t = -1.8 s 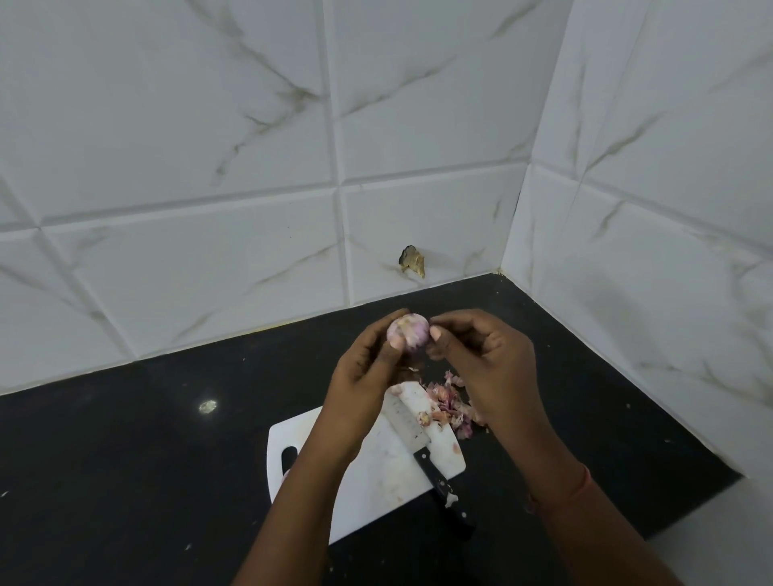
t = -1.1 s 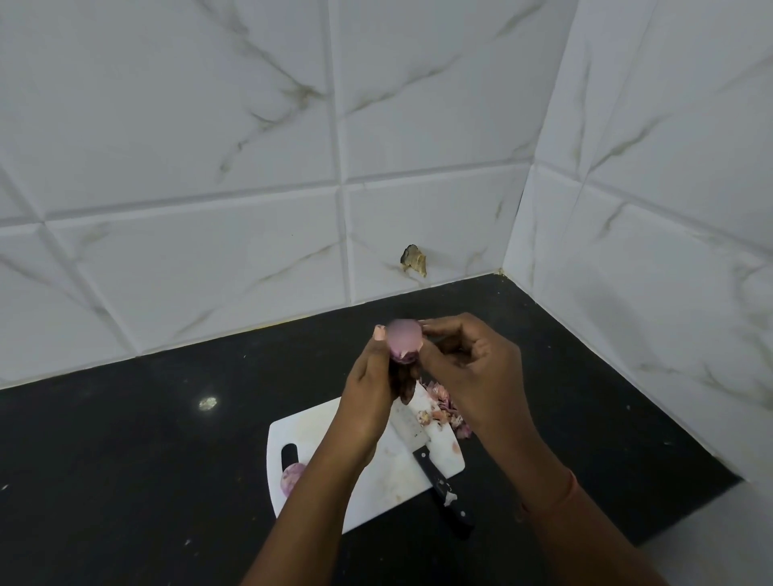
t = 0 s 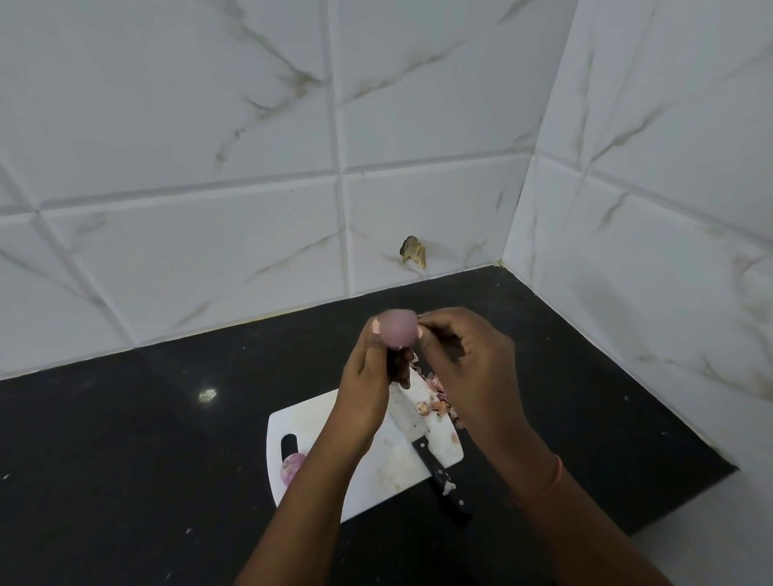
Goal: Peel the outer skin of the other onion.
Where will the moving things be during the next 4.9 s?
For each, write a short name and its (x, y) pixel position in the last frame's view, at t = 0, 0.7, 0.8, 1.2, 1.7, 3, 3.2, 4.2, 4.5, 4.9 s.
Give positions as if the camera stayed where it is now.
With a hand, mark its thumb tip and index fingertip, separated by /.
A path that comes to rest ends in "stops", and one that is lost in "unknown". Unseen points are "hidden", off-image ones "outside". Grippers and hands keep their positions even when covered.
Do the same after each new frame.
small red onion: (399, 329) (401, 338) (398, 333) (401, 333) (395, 335) (392, 335) (391, 339) (389, 345) stops
left hand: (382, 318)/(411, 321) (379, 326)/(417, 334) (377, 324)/(418, 333) (397, 320)/(417, 325) (384, 317)/(414, 322) (380, 323)/(406, 325) (372, 325)/(403, 333) (369, 324)/(399, 334) (378, 326)/(401, 345) (374, 321)/(405, 343)
right hand: (424, 332)/(423, 320) (441, 317)/(423, 309) (422, 326)/(418, 313) (417, 333)/(417, 327) (439, 329)/(435, 319) (414, 332)/(411, 327) (411, 332)/(407, 329) (409, 339)/(408, 336) (402, 350)/(404, 345) (418, 336)/(423, 332)

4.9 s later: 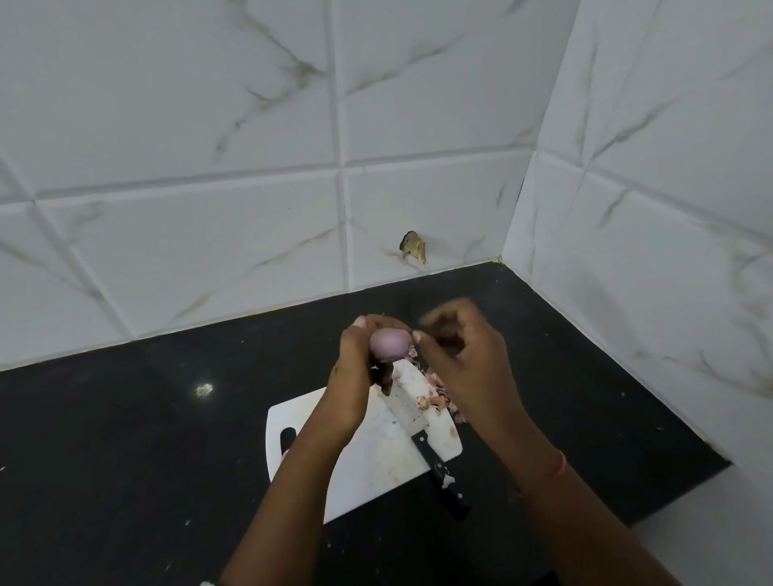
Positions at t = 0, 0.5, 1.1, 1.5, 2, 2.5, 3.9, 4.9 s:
small red onion: (390, 344) (395, 329) (395, 331) (395, 328) (406, 332) (421, 320) (407, 324) (420, 312)
left hand: (376, 314)/(407, 336) (389, 323)/(407, 317) (388, 325)/(405, 317) (382, 322)/(404, 313) (404, 326)/(415, 317) (412, 327)/(422, 303) (415, 328)/(412, 305) (425, 326)/(407, 296)
right hand: (420, 329)/(426, 325) (406, 337)/(412, 316) (420, 327)/(417, 321) (406, 326)/(410, 319) (426, 317)/(422, 316) (444, 310)/(438, 289) (424, 328)/(427, 322) (431, 326)/(428, 295)

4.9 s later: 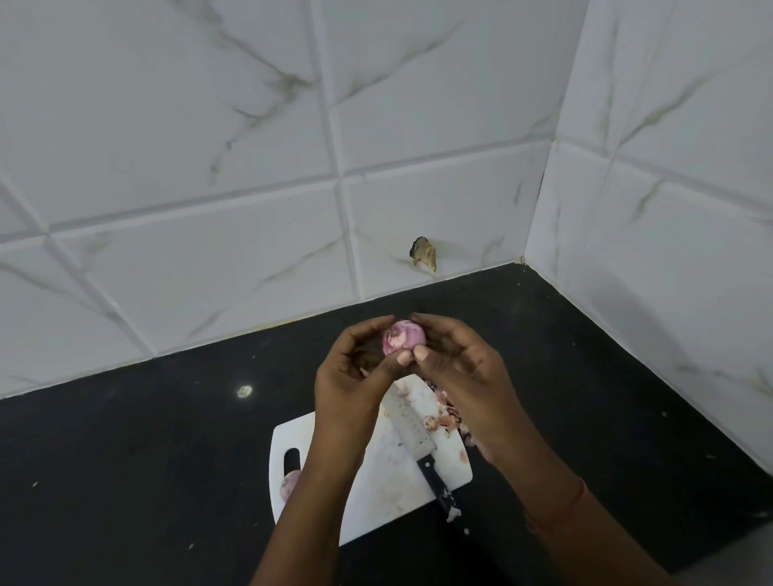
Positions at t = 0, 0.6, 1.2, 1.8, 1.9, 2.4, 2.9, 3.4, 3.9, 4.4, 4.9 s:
small red onion: (405, 340) (416, 343) (416, 346) (418, 344) (417, 344) (420, 339) (422, 337) (425, 339) (423, 345) (425, 346) (429, 348)
left hand: (408, 356)/(391, 321) (402, 353)/(397, 324) (388, 350)/(400, 327) (394, 345)/(404, 324) (389, 348)/(401, 322) (395, 343)/(393, 334) (393, 338)/(398, 342) (392, 340)/(404, 330) (397, 347)/(402, 336) (361, 351)/(378, 361) (405, 356)/(405, 339)
right hand: (416, 354)/(414, 320) (417, 369)/(420, 322) (417, 374)/(419, 323) (416, 370)/(420, 320) (416, 370)/(422, 320) (413, 365)/(426, 316) (419, 364)/(423, 315) (426, 365)/(428, 315) (422, 374)/(420, 325) (427, 365)/(424, 327) (429, 356)/(423, 328)

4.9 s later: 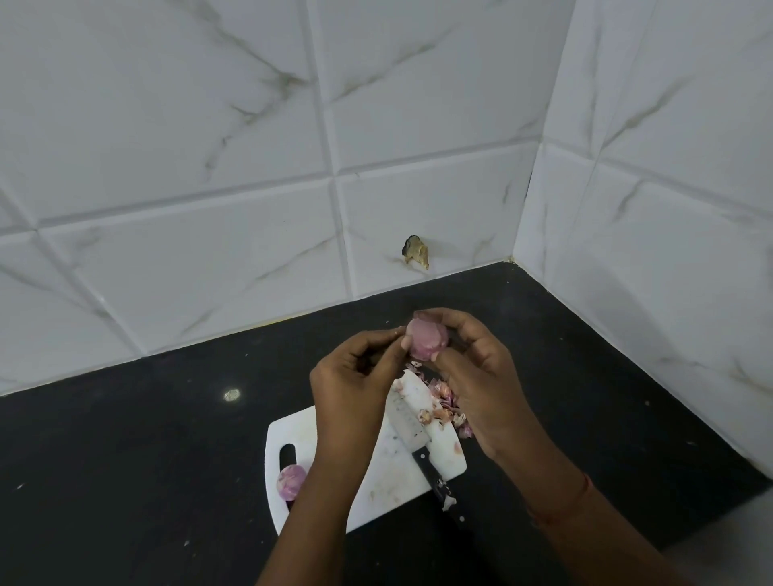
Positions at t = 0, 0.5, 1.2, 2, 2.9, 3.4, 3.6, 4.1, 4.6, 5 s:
small red onion: (426, 337) (425, 336) (426, 346) (426, 347) (414, 345) (411, 345) (408, 344) (405, 344) (410, 342) (397, 347)
left hand: (404, 346)/(403, 329) (406, 346)/(405, 337) (401, 348)/(399, 344) (408, 342)/(433, 334) (415, 355)/(413, 325) (411, 347)/(411, 324) (410, 348)/(396, 330) (397, 341)/(395, 333) (414, 349)/(405, 319) (410, 352)/(401, 324)
right hand: (426, 346)/(421, 318) (427, 354)/(420, 317) (426, 361)/(418, 331) (417, 361)/(432, 341) (443, 349)/(439, 332) (436, 347)/(432, 332) (433, 345)/(431, 337) (462, 316)/(440, 333) (432, 340)/(430, 333) (452, 341)/(441, 326)

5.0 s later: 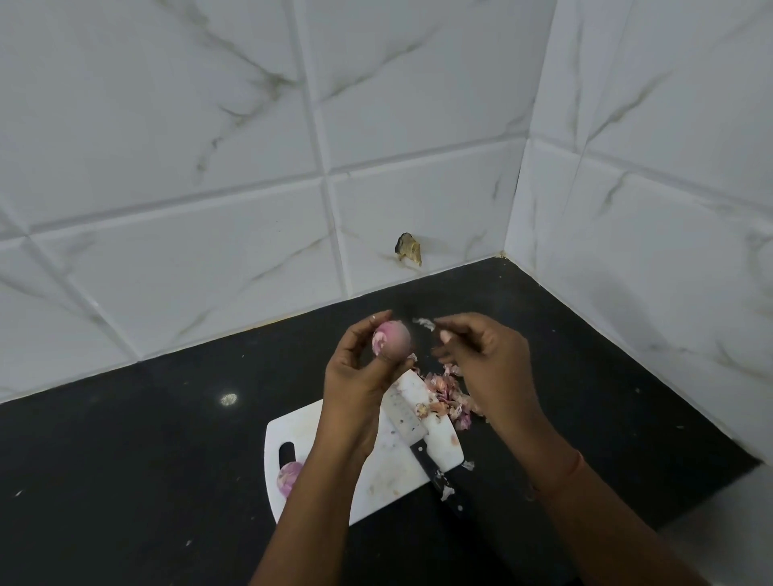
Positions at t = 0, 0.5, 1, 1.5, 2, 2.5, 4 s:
left hand: (404, 344)/(394, 318) (399, 342)/(391, 317) (401, 350)/(385, 312) (406, 354)/(391, 306) (406, 352)/(389, 318) (403, 352)/(389, 319) (385, 342)/(400, 326)
right hand: (445, 333)/(434, 319) (418, 338)/(416, 332) (423, 336)/(415, 312) (425, 332)/(421, 324) (424, 340)/(420, 326) (421, 334)/(424, 324) (443, 322)/(436, 323)

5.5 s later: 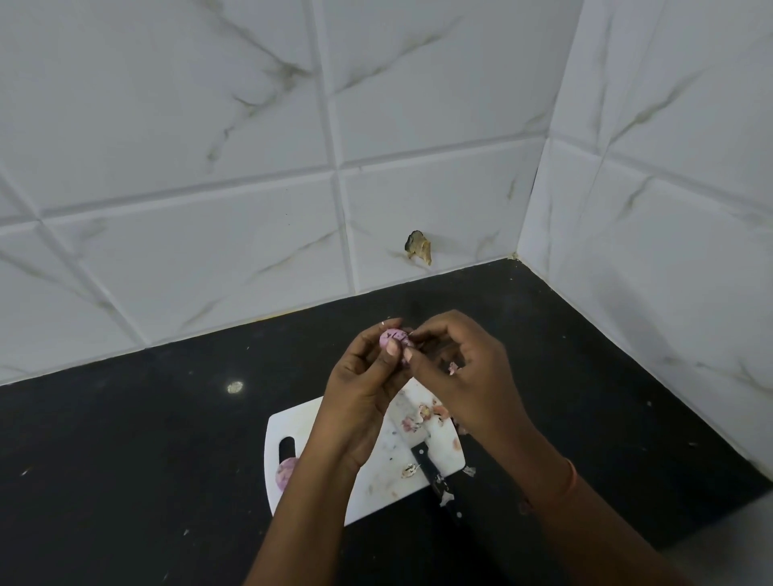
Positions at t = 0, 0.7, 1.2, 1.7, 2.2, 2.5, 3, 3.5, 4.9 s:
small red onion: (395, 342) (396, 346) (389, 360) (406, 357) (408, 349) (413, 336) (424, 340) (381, 335) (375, 338)
left hand: (396, 344)/(402, 325) (374, 339)/(398, 319) (380, 344)/(411, 338) (396, 344)/(408, 340) (384, 343)/(397, 335) (390, 347)/(398, 317) (400, 340)/(402, 301) (379, 332)/(386, 312) (356, 336)/(380, 314)
right hand: (406, 347)/(412, 337) (432, 329)/(427, 341) (393, 382)/(404, 330) (410, 373)/(409, 342) (419, 360)/(419, 331) (419, 349)/(425, 321) (448, 325)/(426, 330) (403, 336)/(406, 321) (434, 326)/(425, 317)

